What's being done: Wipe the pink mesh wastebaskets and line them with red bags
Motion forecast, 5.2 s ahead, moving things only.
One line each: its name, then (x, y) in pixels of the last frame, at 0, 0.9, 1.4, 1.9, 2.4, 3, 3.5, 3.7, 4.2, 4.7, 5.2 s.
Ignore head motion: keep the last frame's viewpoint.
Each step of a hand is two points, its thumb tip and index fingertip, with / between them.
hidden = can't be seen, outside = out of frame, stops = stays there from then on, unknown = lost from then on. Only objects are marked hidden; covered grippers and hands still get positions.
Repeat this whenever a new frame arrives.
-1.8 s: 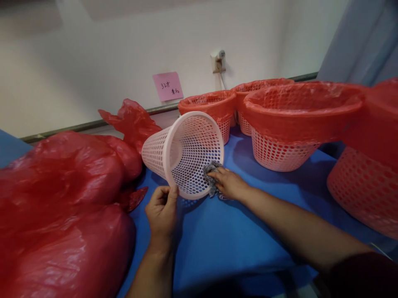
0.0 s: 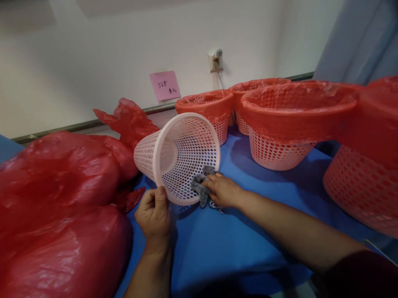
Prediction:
pink mesh wastebasket: (179, 157) (175, 156) (178, 152) (175, 158) (177, 160) (178, 151) (183, 157) (183, 159) (186, 152) (187, 157) (187, 158)
grey cleaning cloth: hidden (204, 182) (203, 185) (199, 190) (196, 195) (199, 196) (200, 189) (194, 199) (207, 181) (212, 177) (208, 182)
left hand: (163, 186)/(166, 199) (176, 187)/(176, 201) (194, 190)/(193, 195) (175, 190)/(177, 201) (164, 188)/(167, 201) (187, 189)/(186, 192) (172, 188)/(170, 195) (167, 188)/(165, 194) (199, 196)/(198, 195) (170, 188)/(170, 195) (171, 189)/(168, 190)

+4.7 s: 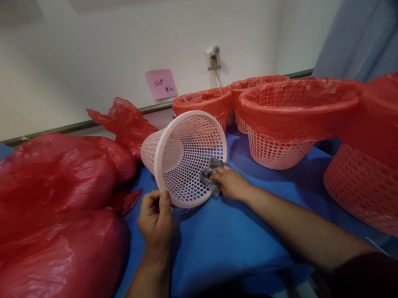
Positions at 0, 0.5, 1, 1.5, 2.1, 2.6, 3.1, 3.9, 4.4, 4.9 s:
pink mesh wastebasket: (185, 158) (185, 159) (183, 161) (186, 159) (183, 147) (183, 163) (184, 160) (179, 162) (177, 160) (171, 151)
grey cleaning cloth: (211, 177) (207, 184) (204, 131) (200, 197) hidden (186, 109) (221, 183) hidden (215, 188) (215, 230)
left hand: (167, 191)/(167, 198) (168, 192)/(165, 193) (170, 194)/(169, 191) (167, 193)/(165, 192) (170, 194)/(167, 194) (169, 194)/(171, 196) (170, 195)/(171, 198) (149, 202)/(174, 192) (173, 193)/(164, 192) (103, 181)/(102, 185)
right hand: (219, 184)/(208, 181) (217, 192)/(205, 188) (208, 131)/(202, 118) (212, 205)/(201, 204) (198, 207)/(178, 206) (204, 124)/(192, 108) (225, 173)/(223, 163) (185, 185)/(164, 182) (224, 187)/(220, 191) (225, 205)/(210, 193)

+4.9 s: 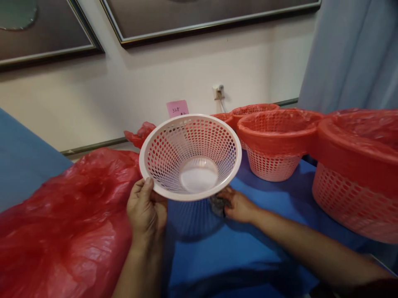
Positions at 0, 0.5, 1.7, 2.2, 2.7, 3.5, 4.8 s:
pink mesh wastebasket: (191, 160) (213, 162) (212, 165) stops
grey cleaning cloth: (217, 204) (185, 227) (184, 217) (183, 213) stops
empty red plastic bag: (147, 205) (147, 205) (147, 205) (145, 210) (158, 198) (154, 226) (187, 213)
left hand: (151, 176)/(150, 179) (172, 161)/(173, 156) (109, 245)/(98, 233) (108, 214)/(93, 200) (110, 213)/(99, 203) (99, 215)/(98, 202) (116, 216)/(129, 207)
right hand: (228, 209)/(215, 198) (195, 243)/(179, 230) (168, 215)/(160, 210) (144, 219)/(146, 217) (163, 202)/(163, 187) (206, 235)/(194, 234) (249, 194)/(248, 189)

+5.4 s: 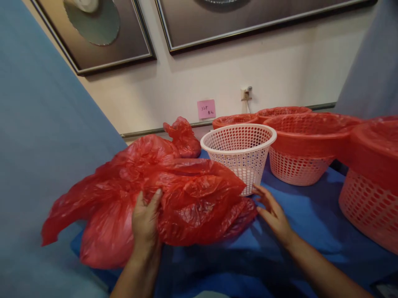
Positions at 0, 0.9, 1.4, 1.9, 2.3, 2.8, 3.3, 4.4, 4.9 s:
empty red plastic bag: (200, 203) (231, 205) (252, 206) (238, 193) (256, 193) (260, 202) (269, 214) (242, 228) (234, 154)
left hand: (166, 187)/(158, 183) (198, 207)/(192, 197) (244, 215)/(223, 176) (189, 174)/(187, 176) (225, 191)/(224, 193) (255, 215)/(260, 198) (252, 210)/(247, 174) (215, 184)/(209, 164) unknown

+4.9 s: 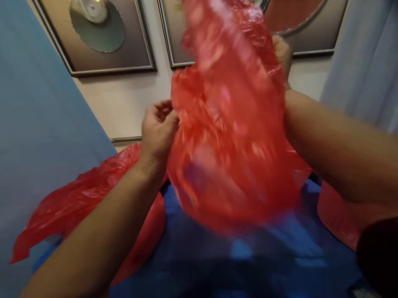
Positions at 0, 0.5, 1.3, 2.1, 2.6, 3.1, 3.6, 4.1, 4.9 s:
empty red plastic bag: (233, 172) (227, 141) (224, 142) (227, 147) (229, 148) (231, 147) (233, 147) (229, 146) (227, 145)

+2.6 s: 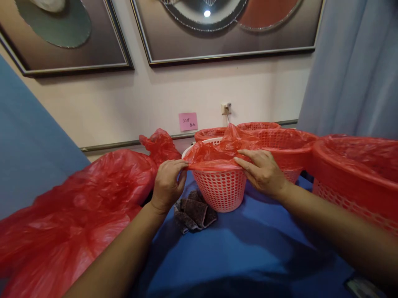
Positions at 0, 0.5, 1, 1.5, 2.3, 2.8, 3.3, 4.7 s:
pink mesh wastebasket: (219, 178) (219, 178) (216, 178) (212, 175) (215, 174) (212, 173) (208, 174) (211, 174)
empty red plastic bag: (218, 154) (220, 152) (222, 153) (218, 151) (216, 150) (215, 149) (214, 147) (212, 148)
left hand: (186, 169)/(190, 166) (185, 178)/(190, 172) (190, 177)/(192, 174) (189, 174)/(188, 161) (185, 171)/(186, 169) (191, 171)/(192, 170) (191, 167)/(191, 169) (181, 169)/(181, 171)
right hand: (243, 167)/(236, 161) (249, 167)/(243, 165) (216, 173)/(210, 164) (230, 169)/(224, 161) (242, 162)/(237, 157) (239, 170)/(232, 158) (202, 174)/(205, 160) (221, 166)/(226, 163)

